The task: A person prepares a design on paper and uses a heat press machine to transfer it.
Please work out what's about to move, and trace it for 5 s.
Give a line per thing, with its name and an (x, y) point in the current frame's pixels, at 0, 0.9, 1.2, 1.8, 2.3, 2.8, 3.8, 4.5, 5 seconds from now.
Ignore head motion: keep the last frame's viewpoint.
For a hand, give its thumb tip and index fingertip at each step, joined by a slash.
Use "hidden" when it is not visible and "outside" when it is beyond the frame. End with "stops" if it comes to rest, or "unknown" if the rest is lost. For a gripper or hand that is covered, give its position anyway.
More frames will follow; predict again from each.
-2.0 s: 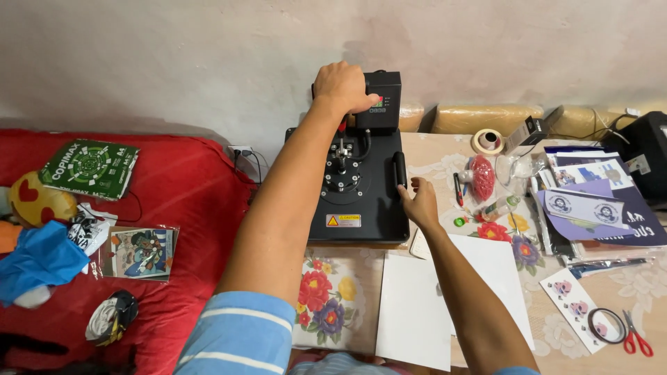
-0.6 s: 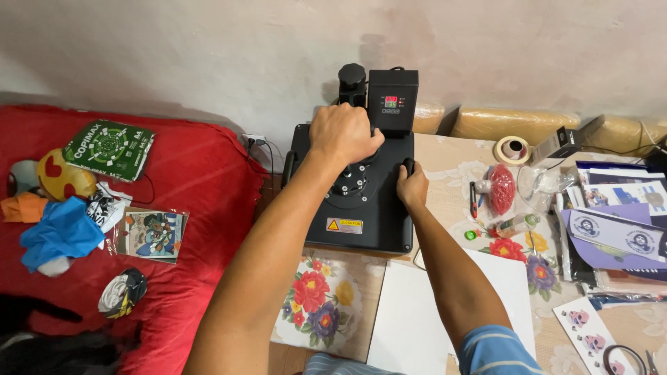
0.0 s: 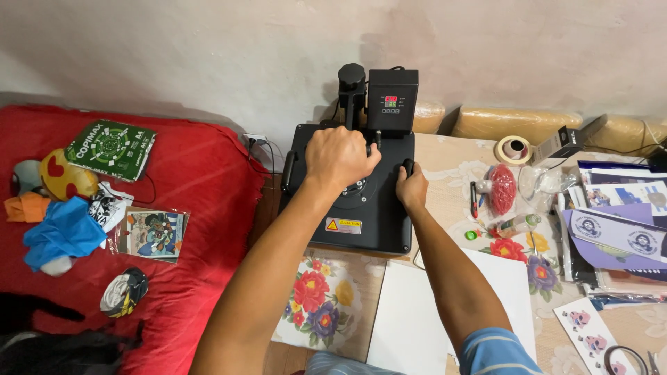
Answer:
black heat press lever handle: (340, 149) (342, 208) stops
left hand: (371, 145)/(351, 160) (372, 222)/(354, 236) (363, 229)/(353, 239) (364, 226)/(358, 232) stops
right hand: (402, 166)/(414, 163) (402, 169)/(413, 166) (401, 169)/(413, 166) (405, 173)/(417, 169) (405, 180)/(412, 178) (401, 201)/(414, 187) (371, 368)/(380, 338) (440, 323)/(446, 312) (439, 310)/(446, 303)

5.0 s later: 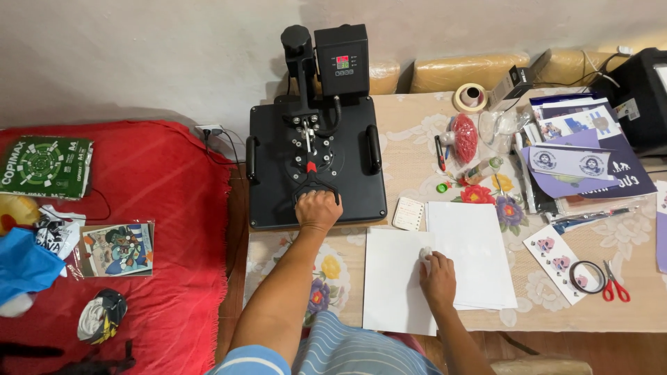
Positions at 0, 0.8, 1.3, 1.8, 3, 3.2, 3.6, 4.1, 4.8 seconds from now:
small crumpled white wad: (425, 254) (396, 248) stops
right hand: (422, 262)/(427, 255) (379, 173)/(387, 168) (369, 131)/(376, 141) stops

